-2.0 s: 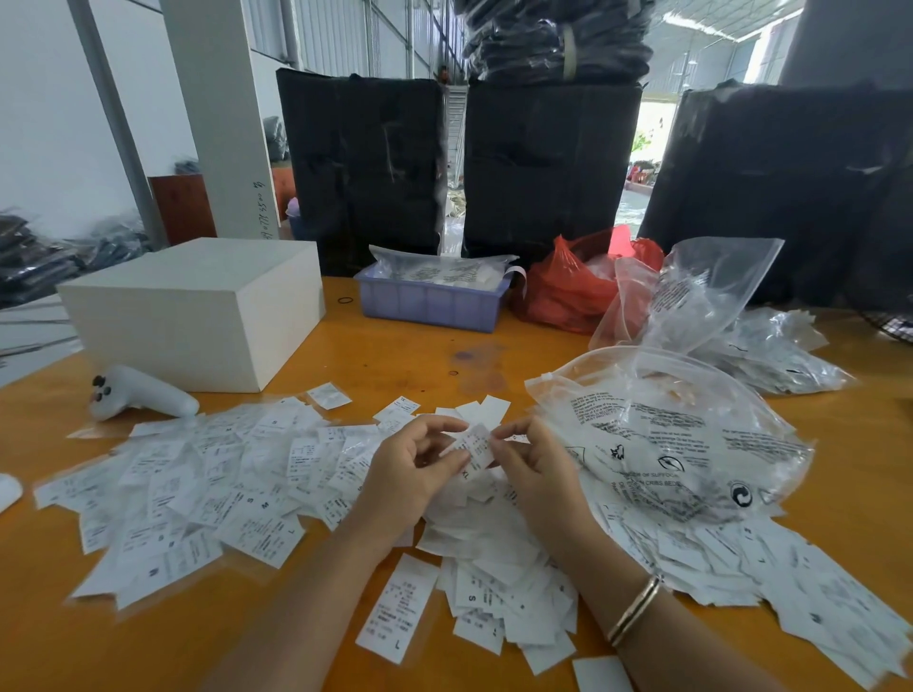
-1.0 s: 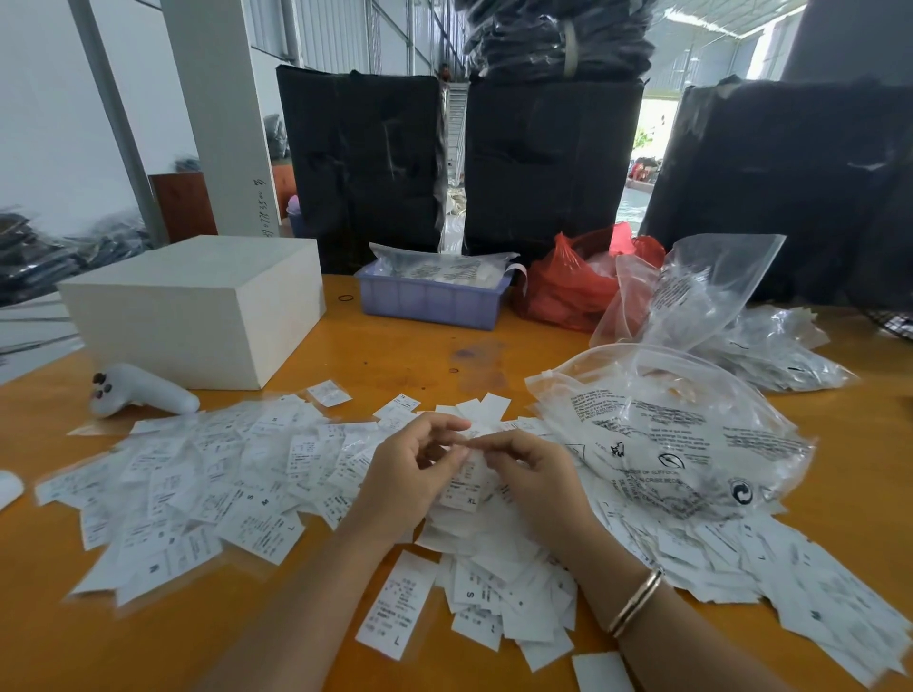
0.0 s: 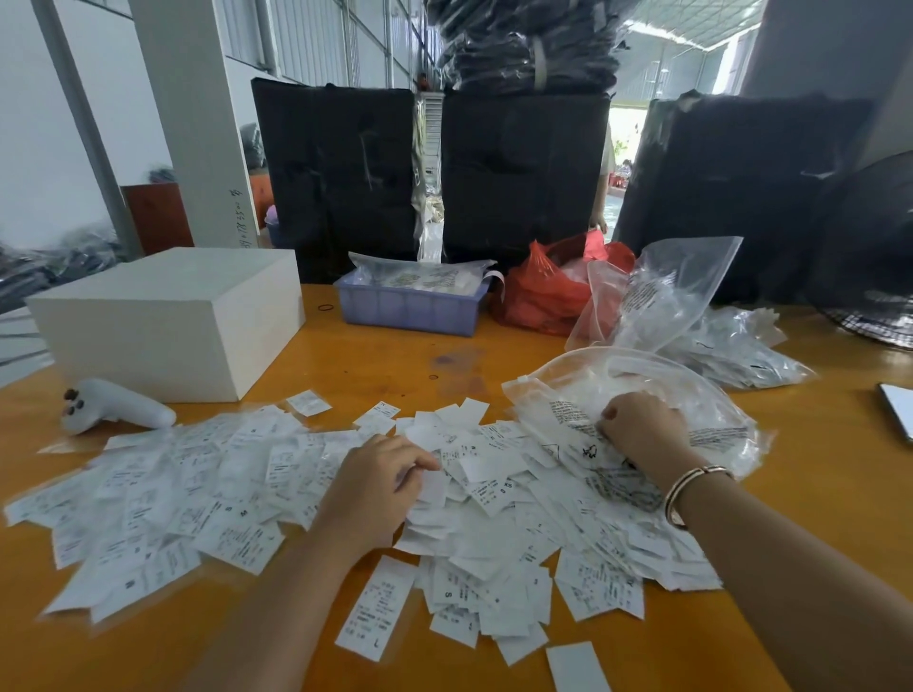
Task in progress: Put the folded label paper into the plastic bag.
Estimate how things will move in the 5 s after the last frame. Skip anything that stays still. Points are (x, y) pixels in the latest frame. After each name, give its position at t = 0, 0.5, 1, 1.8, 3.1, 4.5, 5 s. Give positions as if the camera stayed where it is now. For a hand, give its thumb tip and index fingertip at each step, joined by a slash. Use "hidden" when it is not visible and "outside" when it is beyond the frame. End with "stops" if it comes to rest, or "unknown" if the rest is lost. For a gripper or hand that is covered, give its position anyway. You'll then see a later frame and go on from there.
white printed label paper: hidden hidden hidden (502, 439) (508, 429) (497, 435) (476, 451)
small clear plastic sleeve: hidden hidden (469, 480) (428, 454) (442, 448) (429, 451) (428, 453)
left hand: (416, 462)/(442, 463) (415, 463)/(443, 462) (468, 459)/(468, 452) (422, 427)/(428, 429) (430, 432)/(436, 430) (437, 434)/(440, 430) (449, 447)/(445, 427)
right hand: (605, 416)/(610, 429) (622, 384)/(627, 412) (455, 429)/(461, 444) (505, 434)/(492, 387) (499, 434)/(510, 385) (476, 441)/(490, 432) (460, 453)/(463, 441)

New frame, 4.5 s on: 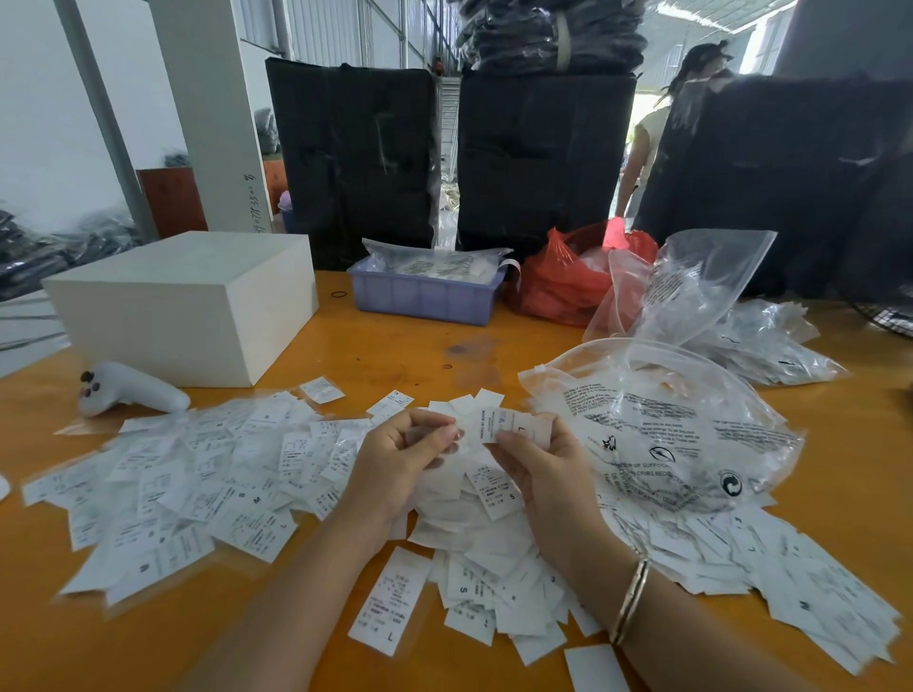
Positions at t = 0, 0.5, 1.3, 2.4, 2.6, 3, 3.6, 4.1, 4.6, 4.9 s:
white printed label paper: (515, 428) (493, 443) (510, 423) (493, 439) (485, 446) (479, 442) (467, 448) (456, 485) hidden hidden
small clear plastic sleeve: (445, 442) (443, 445) (431, 433) (436, 440) (438, 445) (438, 441) (449, 453) (454, 487) hidden hidden
left hand: (453, 425)/(456, 421) (465, 439)/(461, 418) (444, 419)/(441, 410) (441, 417)/(443, 417) (455, 428)/(453, 419) (466, 442)/(453, 403) (453, 432)/(445, 402) (471, 454)/(467, 426) (381, 418)/(384, 403) (368, 433)/(366, 404)
right hand: (493, 434)/(508, 425) (476, 445)/(480, 433) (514, 421)/(516, 415) (497, 433)/(494, 426) (485, 440)/(481, 434) (495, 429)/(486, 426) (499, 428)/(489, 401) (477, 453)/(466, 448) (531, 395)/(513, 370) (647, 375)/(625, 358)

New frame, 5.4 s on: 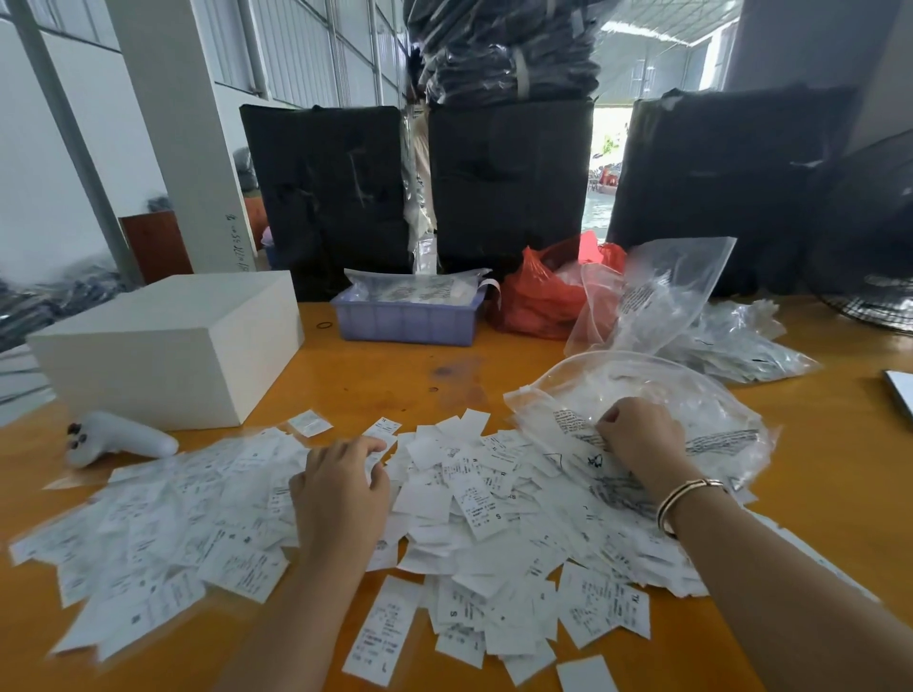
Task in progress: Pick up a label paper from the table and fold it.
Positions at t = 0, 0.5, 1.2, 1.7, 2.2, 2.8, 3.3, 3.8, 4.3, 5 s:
white printed label paper: hidden hidden hidden hidden hidden (483, 456) (501, 430) (479, 453) (488, 439) (479, 458)
small clear plastic sleeve: hidden hidden (450, 473) (425, 469) (437, 471) (424, 438) (429, 460) (430, 464) stops
left hand: (377, 459)/(378, 439) (380, 458)/(382, 442) (456, 459)/(442, 427) (421, 450)/(423, 448) (444, 458)/(429, 440) (412, 439)/(416, 438) (437, 452)/(432, 450) (440, 459)/(438, 457) (441, 453)/(439, 454) (446, 459)/(442, 458)
right hand: (613, 425)/(607, 434) (625, 399)/(598, 389) (460, 453)/(457, 426) (467, 494)/(497, 498) (471, 457)/(456, 442) (475, 464)/(470, 423) (508, 434)/(510, 434) (485, 448)/(483, 446) (493, 445)/(510, 407) (486, 450)/(473, 433)

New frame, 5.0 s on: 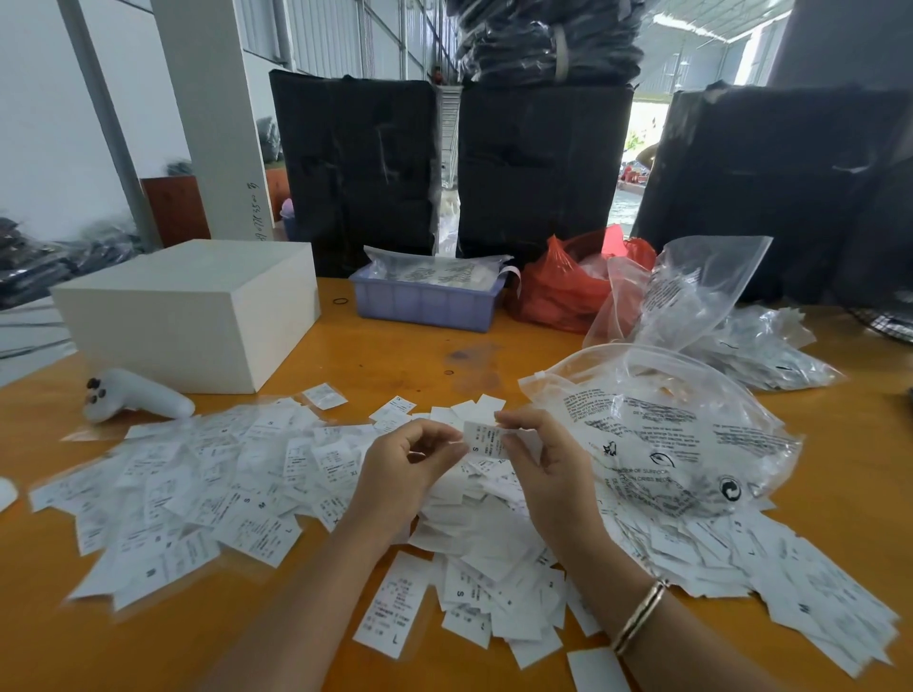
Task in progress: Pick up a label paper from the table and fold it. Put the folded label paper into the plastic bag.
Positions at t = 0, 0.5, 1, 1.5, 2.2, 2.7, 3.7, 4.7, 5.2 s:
white printed label paper: (499, 442) (489, 455) (474, 441) (406, 430) hidden hidden hidden hidden hidden
small clear plastic sleeve: (451, 449) (455, 453) (464, 445) (406, 430) hidden hidden hidden hidden hidden
left hand: (465, 441)/(461, 439) (464, 438)/(465, 439) (464, 442)/(462, 440) (423, 423)/(423, 410) (424, 444)/(438, 417) (425, 445)/(439, 417) (447, 433)/(453, 440) (460, 437)/(458, 410) (443, 423)/(451, 429)
right hand: (506, 435)/(497, 416) (498, 448)/(481, 428) (503, 438)/(499, 422) (489, 454)/(467, 423) (636, 419)/(641, 424) (641, 402)/(645, 429) (508, 421)/(491, 416) (488, 437)/(469, 429) (499, 430)/(486, 414)

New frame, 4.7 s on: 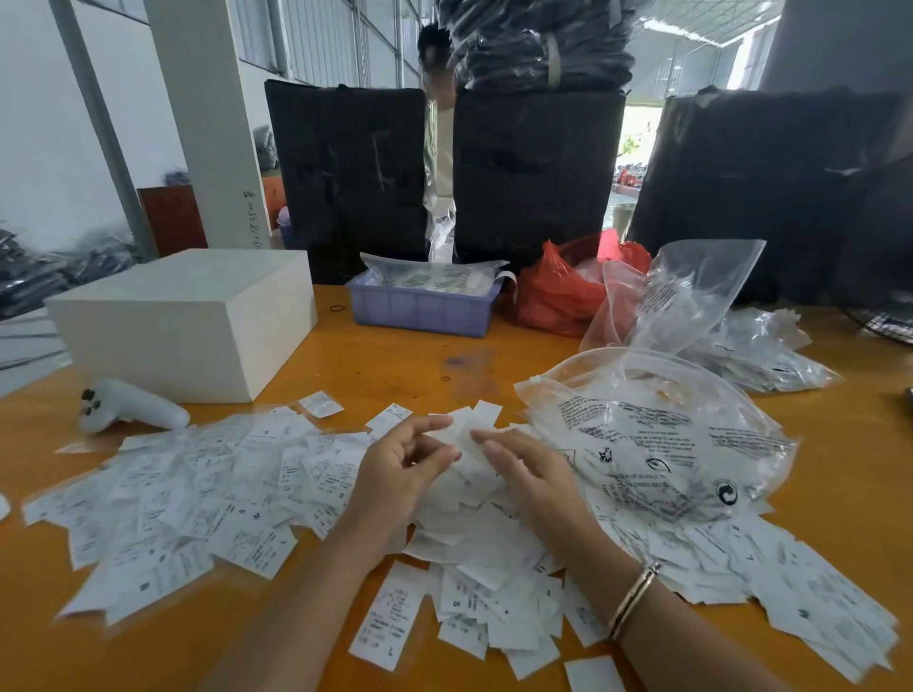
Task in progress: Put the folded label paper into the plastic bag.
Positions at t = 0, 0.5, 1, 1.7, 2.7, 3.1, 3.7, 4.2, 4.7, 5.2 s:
white printed label paper: hidden hidden (510, 432) (490, 449) hidden hidden hidden hidden hidden (519, 462)
small clear plastic sleeve: (465, 445) (465, 435) (450, 436) (440, 450) (441, 452) (455, 473) (469, 474) (468, 475) (453, 431) (445, 440)
left hand: (455, 445)/(453, 418) (438, 431)/(447, 436) (433, 437)/(437, 422) (420, 447)/(439, 439) (430, 442)/(449, 431) (436, 419)/(479, 424) (471, 442)/(480, 454) (474, 456)/(485, 457) (468, 448)/(469, 457) (450, 427)/(454, 456)
right hand: (484, 444)/(465, 437) (494, 437)/(482, 421) (509, 425)/(513, 444) (496, 448)/(483, 414) (523, 458)/(488, 440) (467, 458)/(459, 464) (475, 448)/(470, 448) (489, 438)/(484, 444) (472, 455)/(471, 468) (521, 424)/(474, 415)

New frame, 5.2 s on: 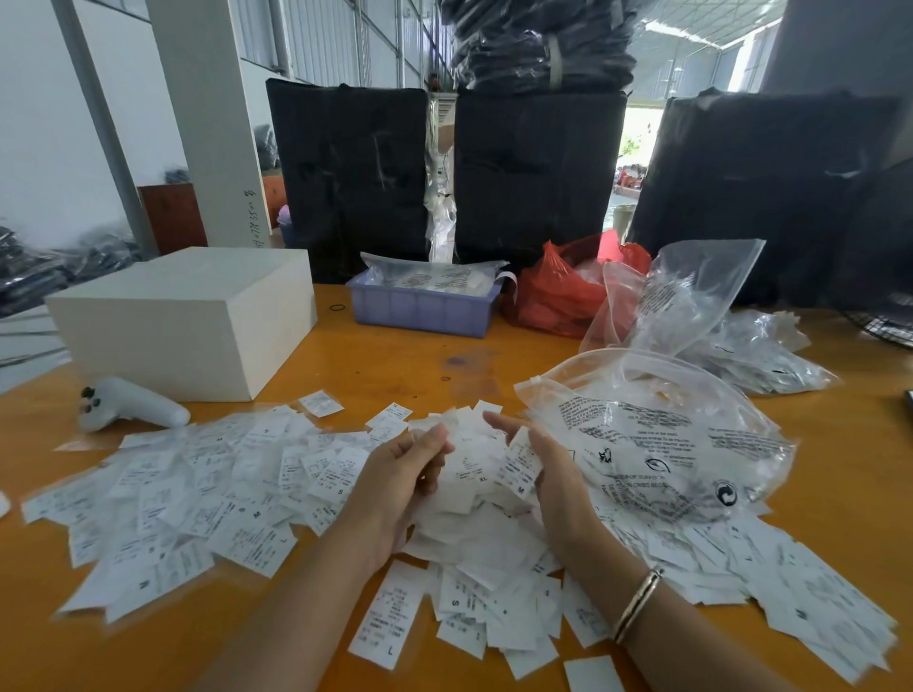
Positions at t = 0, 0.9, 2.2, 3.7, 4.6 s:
white printed label paper: (519, 462) (468, 473) (471, 467) (474, 465) (483, 455)
small clear plastic sleeve: (445, 439) (431, 439) (429, 437) (418, 421) (455, 499)
left hand: (450, 427)/(455, 456) (443, 424)/(451, 454) (443, 423)/(458, 430) (456, 431)/(461, 453) (482, 457)/(484, 486)
right hand: (522, 424)/(474, 415) (474, 460)/(457, 445) (478, 455)/(464, 440) (486, 448)/(477, 429) (488, 445)/(488, 437)

